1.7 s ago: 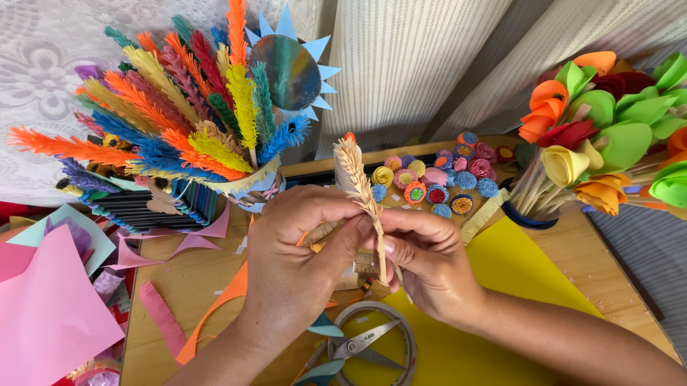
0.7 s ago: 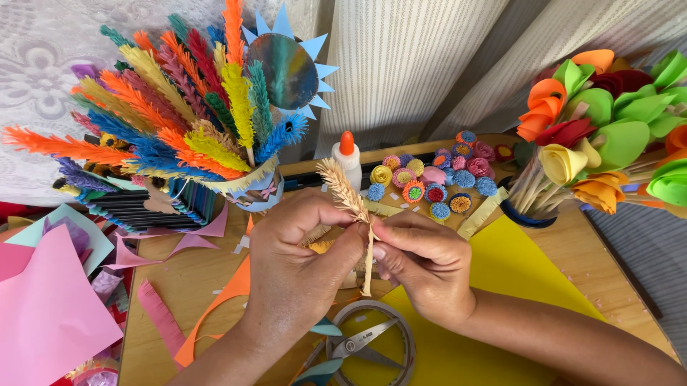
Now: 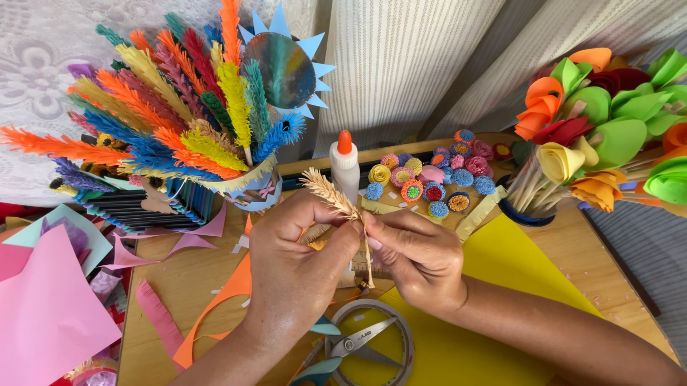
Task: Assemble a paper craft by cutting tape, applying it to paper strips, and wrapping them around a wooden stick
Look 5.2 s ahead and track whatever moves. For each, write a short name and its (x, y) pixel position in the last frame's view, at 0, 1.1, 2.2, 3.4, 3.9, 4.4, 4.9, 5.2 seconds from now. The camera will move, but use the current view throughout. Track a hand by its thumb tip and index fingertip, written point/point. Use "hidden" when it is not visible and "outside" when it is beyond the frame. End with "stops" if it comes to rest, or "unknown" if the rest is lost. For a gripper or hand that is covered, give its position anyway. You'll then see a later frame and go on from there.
wooden stick wrapped with fringed tan paper: (359, 218) (365, 191) (385, 194) (388, 196) (395, 196) (397, 201) stops
left hand: (351, 225)/(347, 234) (344, 212)/(364, 202) (410, 258)/(410, 258) (403, 261)/(387, 276) (409, 264)/(383, 279) (409, 268)/(390, 285) (413, 274)/(385, 290) (412, 272)/(389, 286)
right hand: (373, 241)/(365, 221) (383, 213)/(366, 186) (392, 203)/(378, 179) (394, 203)/(376, 195) (396, 208)/(393, 184) (404, 191)/(389, 182) (404, 203)/(390, 191) (397, 204)/(388, 185)

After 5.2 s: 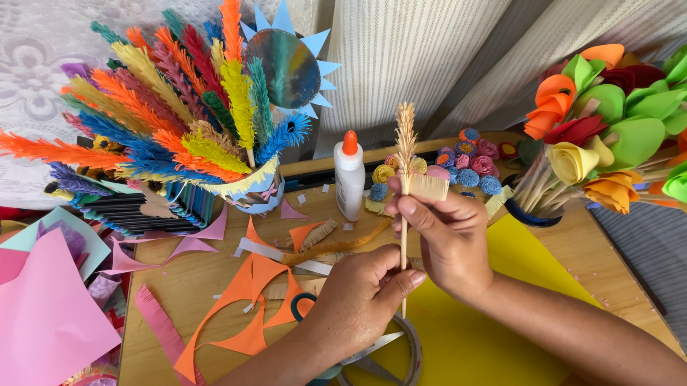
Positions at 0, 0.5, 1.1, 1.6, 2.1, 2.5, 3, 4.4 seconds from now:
wooden stick wrapped with fringed tan paper: (405, 204) (409, 191) (412, 180) (413, 179) (411, 177) (411, 181) (414, 182) (407, 186)
left hand: (420, 275)/(397, 289) (416, 265)/(410, 285) (408, 254)/(391, 279) (408, 252)/(379, 278) (408, 255)/(391, 277) (406, 256)/(403, 271) (411, 258)/(394, 272) (412, 261)/(388, 277)
right hand: (404, 205)/(395, 186) (409, 194)/(400, 173) (472, 163)/(405, 161) (438, 162)/(407, 160) (421, 184)/(404, 159) (422, 187)/(402, 171) (425, 184)/(407, 174) (406, 203)/(403, 188)

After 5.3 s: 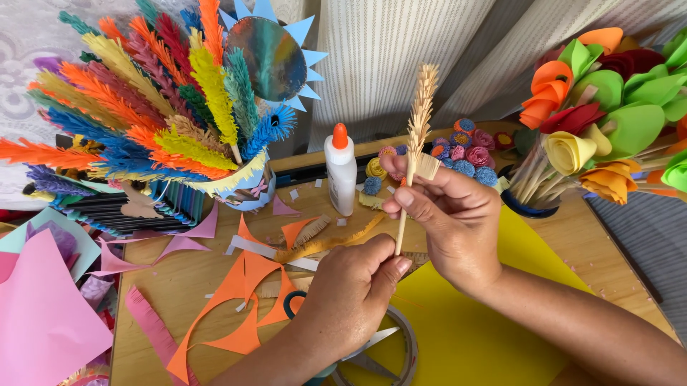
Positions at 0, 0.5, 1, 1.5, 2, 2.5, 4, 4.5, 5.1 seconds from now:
wooden stick wrapped with fringed tan paper: (411, 172) (410, 170) (406, 173) (408, 172) (407, 172) (412, 176) (401, 179) (407, 181) (395, 180)
left hand: (404, 260)/(377, 279) (402, 256)/(372, 278) (402, 258)/(398, 282) (400, 260)/(388, 282) (400, 263)/(374, 281) (402, 266)/(379, 280) (405, 264)/(382, 280) (406, 267)/(382, 280) (406, 268)/(395, 280)
right hand: (401, 196)/(399, 167) (404, 186)/(399, 159) (404, 185)/(389, 159) (406, 185)/(392, 154) (407, 190)/(383, 173) (394, 198)/(380, 189) (402, 189)/(389, 185) (406, 191)/(391, 212) (405, 185)/(365, 181)

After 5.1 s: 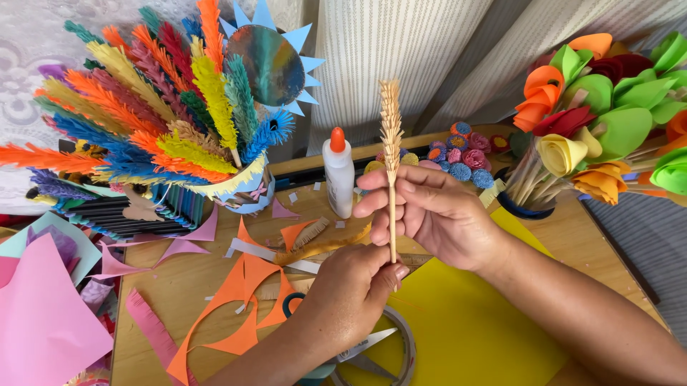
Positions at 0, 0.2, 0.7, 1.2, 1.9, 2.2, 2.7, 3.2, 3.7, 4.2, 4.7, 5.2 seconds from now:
wooden stick wrapped with fringed tan paper: (392, 182) (394, 182) (398, 179) (396, 175) (394, 179) (389, 187) (409, 244) (424, 274) (356, 259) stops
teal-handled scissors: (343, 354) (343, 354) (343, 354) (343, 354) (343, 354) (343, 354) (343, 354) (337, 354) (336, 353) (307, 328) (303, 308) (275, 286)
white tape roll: (372, 347) (372, 347) (372, 347) (372, 347) (372, 347) (372, 347) (372, 347) (372, 347) (367, 352) (380, 321) (386, 296) (362, 335)
left hand: (403, 269)/(393, 282) (405, 269)/(397, 282) (402, 267)/(387, 283) (400, 261)/(377, 277) (402, 264)/(372, 282) (389, 250)/(387, 256) (325, 278)/(315, 283) (339, 372)/(324, 354) (285, 376)/(304, 358) outside/(304, 298) (335, 340)/(324, 273) (329, 330)/(318, 280)
right hand: (401, 187)/(361, 183) (402, 185)/(378, 195) (403, 186)/(387, 195) (398, 189)/(378, 188) (394, 193)/(377, 199) (392, 205)/(385, 192) (415, 247)/(426, 248) (423, 265)/(425, 264) (390, 327)/(387, 299) (388, 287)/(393, 281) (394, 276)/(372, 279) (377, 254)/(367, 269)

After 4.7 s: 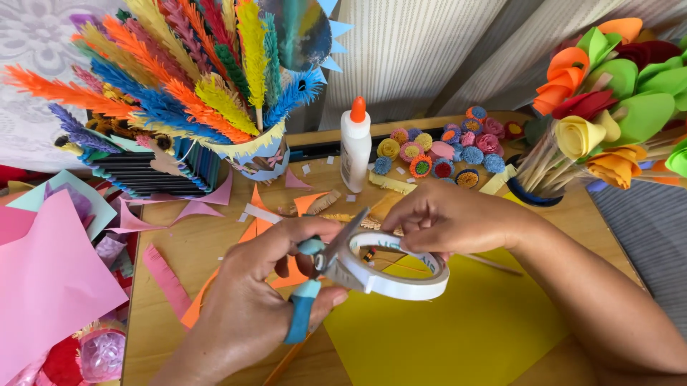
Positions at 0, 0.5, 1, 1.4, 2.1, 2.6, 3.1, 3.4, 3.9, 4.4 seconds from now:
teal-handled scissors: (319, 262) (293, 241) (309, 236) (319, 243) (324, 243) (299, 258) (290, 290) (297, 298) (265, 254) (282, 293)
white tape roll: (393, 265) (370, 295) (379, 303) (378, 298) (382, 295) (384, 283) stops
left hand: (346, 295)/(340, 232) (341, 286)/(333, 240) (352, 288)/(343, 242) (354, 286)/(347, 239) (352, 284)/(347, 246) (315, 319)/(315, 240) (282, 350)/(262, 305) (282, 356)/(262, 314) (213, 302)/(204, 301) (267, 351)/(262, 301)
right hand: (403, 245)/(381, 248) (389, 222)/(377, 237) (395, 294)/(374, 281) (380, 283)/(364, 278) (376, 262)/(358, 260) (386, 281)/(362, 239) (389, 280)/(359, 257) (387, 291)/(359, 261) (395, 286)/(361, 260) (393, 288)/(364, 259)

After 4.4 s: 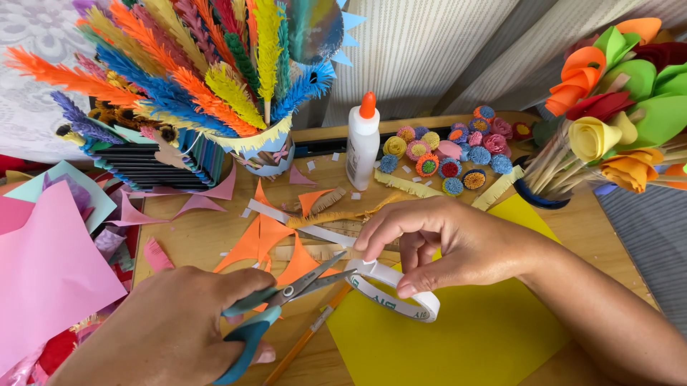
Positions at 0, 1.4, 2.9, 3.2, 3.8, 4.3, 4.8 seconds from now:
teal-handled scissors: (286, 294) (329, 299) (305, 247) (306, 247) (291, 240) (287, 283) (301, 299)
white tape roll: (392, 291) (383, 303) (386, 299) (388, 299) stops
left hand: (269, 353)/(265, 302) (302, 353)/(300, 316) (263, 241)/(285, 204) (262, 237)/(286, 205) (240, 244)/(264, 200) (244, 341)/(250, 278) (249, 358)/(264, 296)
right hand: (401, 292)/(371, 262) (385, 318)/(338, 225) (389, 308)/(342, 239) (391, 308)/(347, 244) (395, 306)/(346, 211) (394, 295)/(359, 265) (387, 296)/(370, 269)

